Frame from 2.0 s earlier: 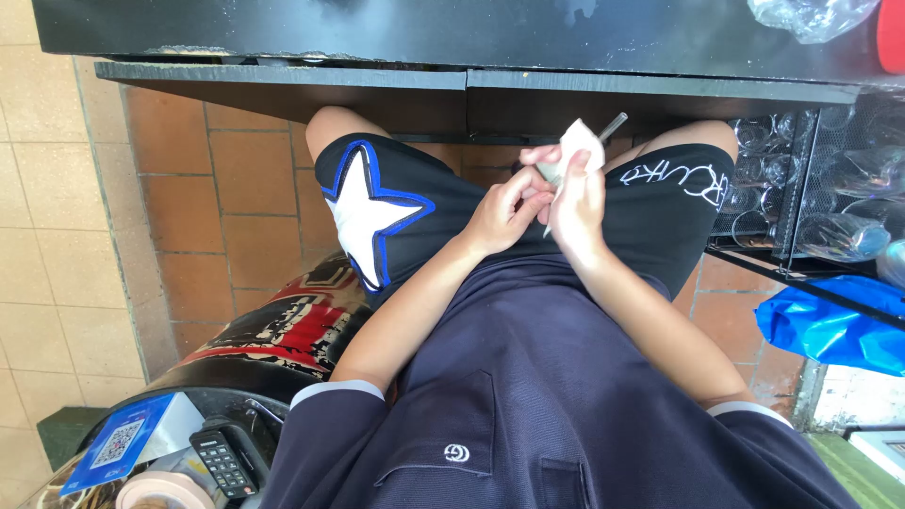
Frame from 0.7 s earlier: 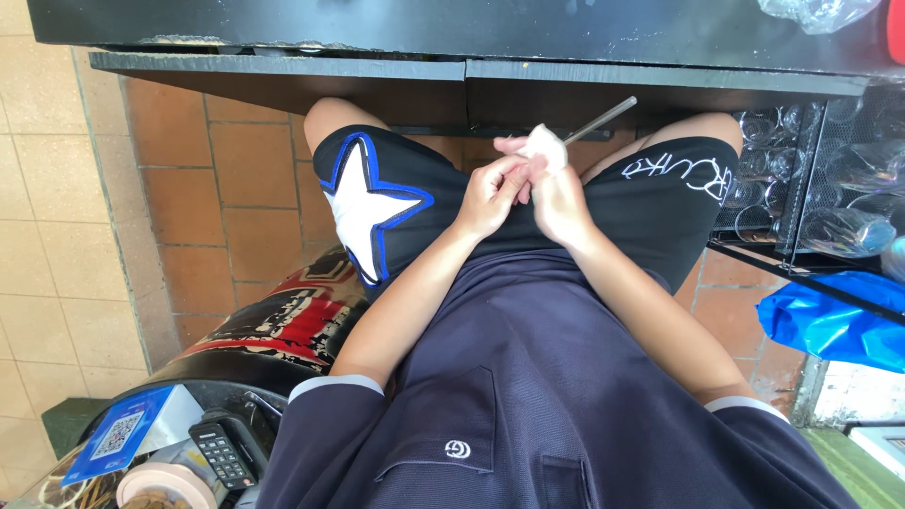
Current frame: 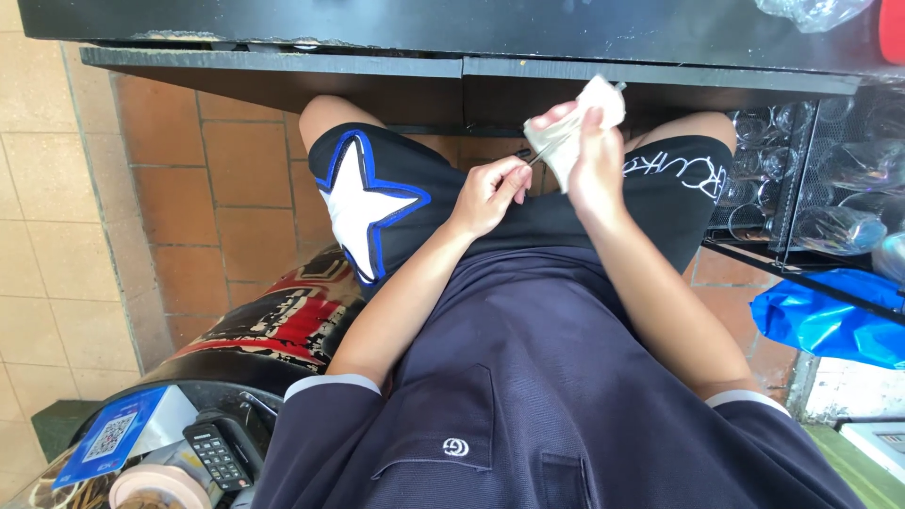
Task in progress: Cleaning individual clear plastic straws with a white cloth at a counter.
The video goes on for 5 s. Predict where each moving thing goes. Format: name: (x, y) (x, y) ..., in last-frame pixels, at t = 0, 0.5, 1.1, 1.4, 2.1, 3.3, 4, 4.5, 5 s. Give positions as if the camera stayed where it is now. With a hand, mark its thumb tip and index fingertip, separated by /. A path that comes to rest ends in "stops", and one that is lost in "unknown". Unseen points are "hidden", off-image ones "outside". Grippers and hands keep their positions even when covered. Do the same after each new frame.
white cloth: (573, 130) (555, 149) (515, 178) (511, 166) (510, 157) (646, 120) (529, 152) (544, 161) (588, 136)
clear plastic straw: (563, 134) (569, 129) (498, 162) hidden hidden (547, 130) (527, 112) (574, 139) (564, 172)
left hand: (526, 169)/(526, 188) (490, 143)/(500, 152) (468, 133)/(470, 124) (498, 147)/(500, 135) (497, 148)/(501, 137) (494, 148)/(505, 171) (523, 169)/(542, 163) (537, 192)/(538, 197) (547, 191)/(547, 196)
right hand: (602, 109)/(557, 115) (560, 137)/(535, 143) (517, 186)/(499, 179) (510, 177)/(505, 162) (505, 159)/(495, 166) (677, 110)/(632, 97) (574, 149)/(521, 145) (533, 167)/(535, 153) (601, 129)/(578, 122)

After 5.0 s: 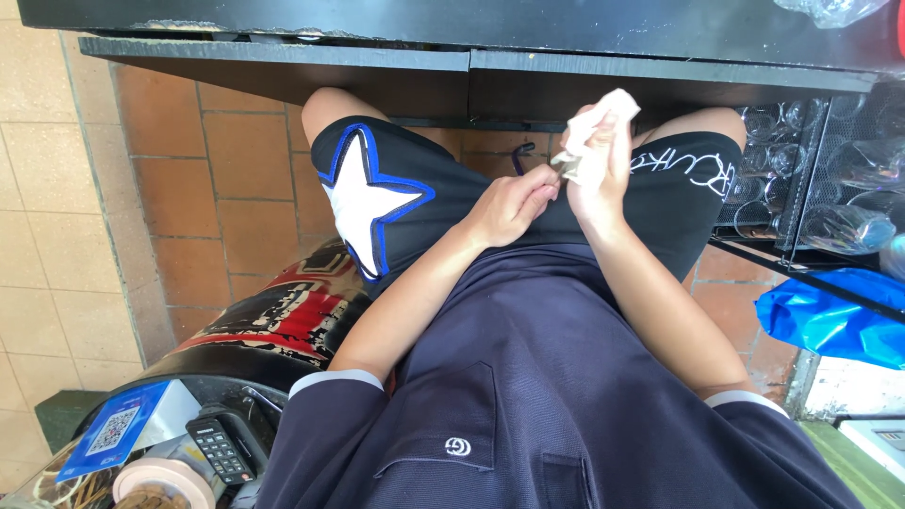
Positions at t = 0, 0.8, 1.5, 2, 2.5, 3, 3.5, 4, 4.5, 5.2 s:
white cloth: (595, 131) (600, 123) (514, 195) (507, 204) (504, 181) (512, 201) (513, 181) (505, 189) (558, 168) (557, 176)
clear plastic straw: (570, 168) (569, 154) (508, 157) (499, 159) (498, 157) (497, 155) (498, 151) (499, 148) (452, 63) outside
left hand: (552, 187)/(552, 192) (545, 182)/(550, 187) (491, 133)/(503, 113) (475, 124)/(482, 115) (500, 142)/(505, 137) (463, 119)/(473, 110) (516, 149)/(518, 145) (488, 132)/(494, 129) (376, 55)/(386, 39) outside
right hand: (608, 124)/(585, 117) (590, 119)/(577, 115) (518, 179)/(506, 187) (513, 186)/(508, 193) (512, 161)/(501, 163) (516, 183)/(511, 191) (521, 165)/(512, 163) (513, 167)/(505, 169) (564, 167)/(539, 167) (563, 172)/(540, 168)

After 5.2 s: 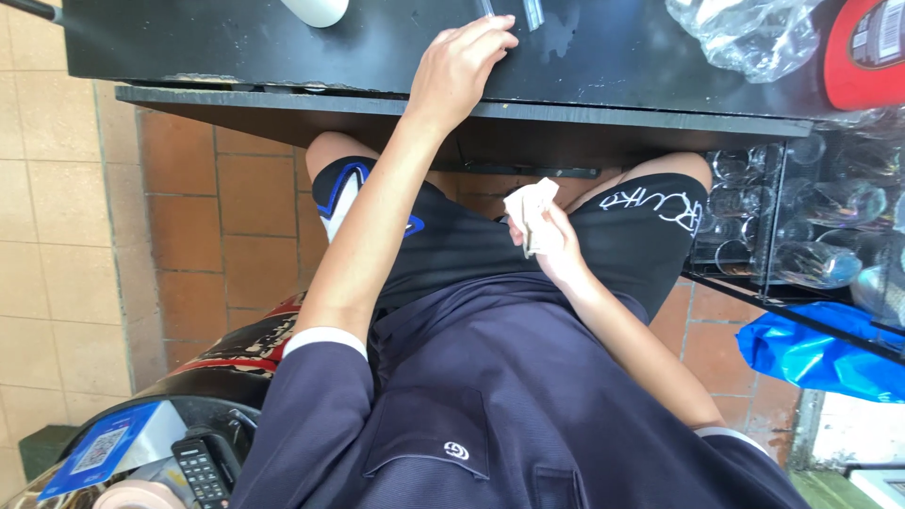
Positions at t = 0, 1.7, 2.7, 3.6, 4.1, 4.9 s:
white cloth: (532, 212) (532, 199) (550, 166) (578, 165) (574, 164) (552, 172)
clear plastic straw: (485, 9) (508, 35) stops
clear plastic straw: hidden hidden (557, 154) (549, 175) (556, 163) (554, 158)
left hand: (502, 51)/(507, 41) outside/(252, 2) (517, 191)/(517, 185) (519, 195)/(521, 215) (520, 191)/(522, 213) (517, 195)/(514, 214)
right hand: (537, 208)/(517, 205) (538, 197)/(525, 186) (539, 157)/(520, 168) (585, 157)/(560, 158) (573, 148)/(553, 147) (553, 167)/(528, 166)

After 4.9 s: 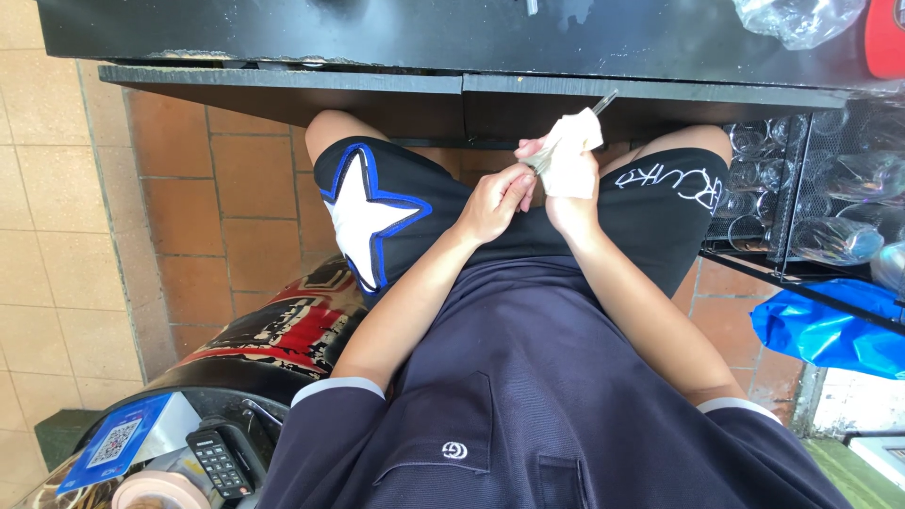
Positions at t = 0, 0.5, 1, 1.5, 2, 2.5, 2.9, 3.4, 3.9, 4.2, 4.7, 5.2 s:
white cloth: (567, 153) (626, 115) (558, 150) (553, 166) (501, 193) (506, 199) (508, 190) (520, 189) (522, 185) (511, 193) (522, 215) (563, 181)
clear plastic straw: (568, 137) (573, 142) (562, 128) (545, 128) (486, 161) (490, 163) (490, 163) (490, 163) (491, 164) (491, 164) (492, 165) (526, 152)
left hand: (529, 177)/(526, 197) (531, 178)/(529, 196) (528, 175)/(527, 195) (498, 151)/(509, 159) (463, 135)/(470, 125) (462, 132)/(465, 119) (510, 156)/(507, 148) (462, 130)/(460, 122) (514, 162)/(512, 153) (507, 158)/(505, 150) (452, 127)/(454, 120) (473, 139)/(482, 150)
right hand: (568, 147)/(541, 146) (617, 99)/(601, 92) (556, 146)/(530, 142) (541, 168)/(525, 163) (502, 181)/(492, 193) (511, 188)/(500, 184) (517, 169)/(504, 167) (514, 189)/(507, 194) (518, 172)/(510, 169) (522, 176)/(507, 171) (525, 190)/(515, 189) (582, 158)/(567, 147)

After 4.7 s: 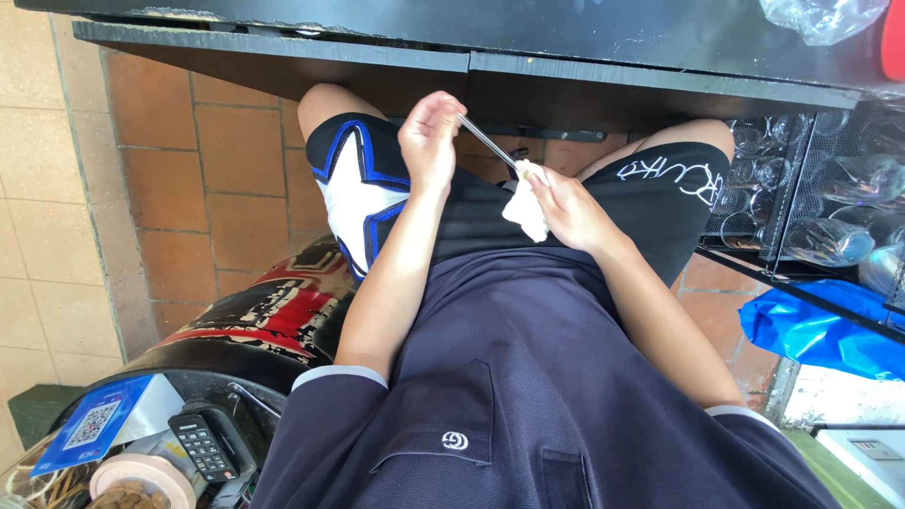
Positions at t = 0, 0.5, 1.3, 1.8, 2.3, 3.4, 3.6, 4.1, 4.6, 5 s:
white cloth: (526, 204) (570, 171) (575, 143) (588, 147) (631, 121) (625, 133) (605, 141) (580, 150) (623, 135) (573, 143)
clear plastic straw: (498, 151) (534, 138) (576, 127) (592, 141) (591, 154) (587, 150) (583, 147) (598, 130) (590, 149) (587, 130)
left hand: (458, 108)/(461, 101) (481, 123)/(488, 135) (550, 176)/(550, 191) (554, 185)/(554, 188) (556, 183)/(551, 193) (549, 175)/(543, 190) (546, 173)/(539, 189) (548, 170)/(548, 181) (551, 181)/(542, 195) (544, 174)/(543, 184)
right hand: (531, 178)/(520, 177) (591, 147)/(576, 136) (597, 151)/(574, 127) (592, 144)/(566, 144) (663, 100)/(634, 108) (665, 98)/(637, 106) (627, 119)/(606, 125) (610, 127)/(580, 132) (667, 102)/(638, 106) (575, 144)/(550, 144)

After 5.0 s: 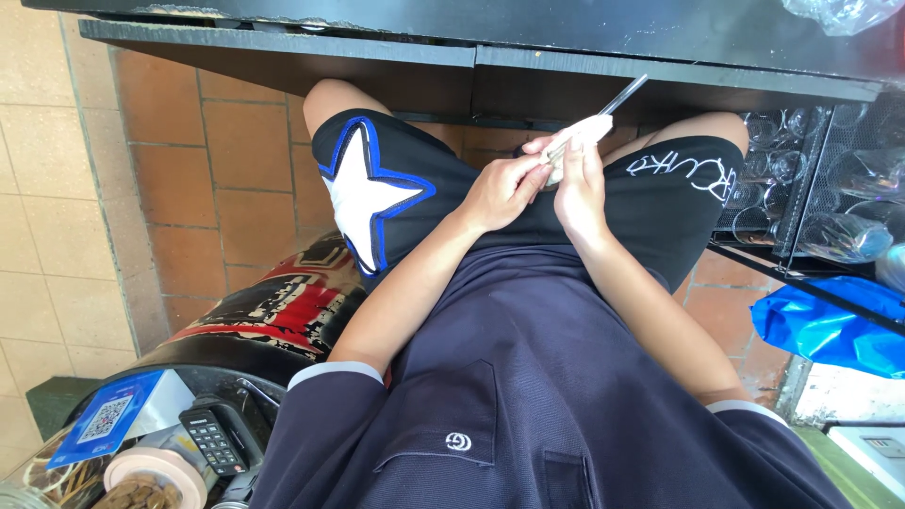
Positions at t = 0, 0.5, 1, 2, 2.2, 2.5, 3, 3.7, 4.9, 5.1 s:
white cloth: (577, 139) (553, 149) (535, 160) (532, 162) (534, 162) (532, 162) (534, 162) (530, 164) (559, 164) (567, 176)
clear plastic straw: (591, 124) (546, 122) (521, 149) (520, 148) (521, 146) (519, 147) (520, 146) (519, 149) (531, 152) (537, 166)
left hand: (547, 170)/(546, 180) (523, 134)/(530, 123) (509, 132)/(508, 113) (510, 134)/(505, 119) (507, 130)/(511, 111) (509, 130)/(507, 112) (504, 129)/(511, 108) (511, 136)/(507, 124) (495, 125)/(497, 127) (501, 135)/(493, 165)
right hand: (578, 140)/(554, 139) (554, 154)/(535, 163) (537, 159)/(526, 174) (540, 156)/(527, 164) (542, 155)/(527, 164) (541, 157)/(526, 163) (542, 155)/(526, 165) (540, 158)/(527, 170) (561, 164)/(566, 178) (568, 174)/(575, 187)

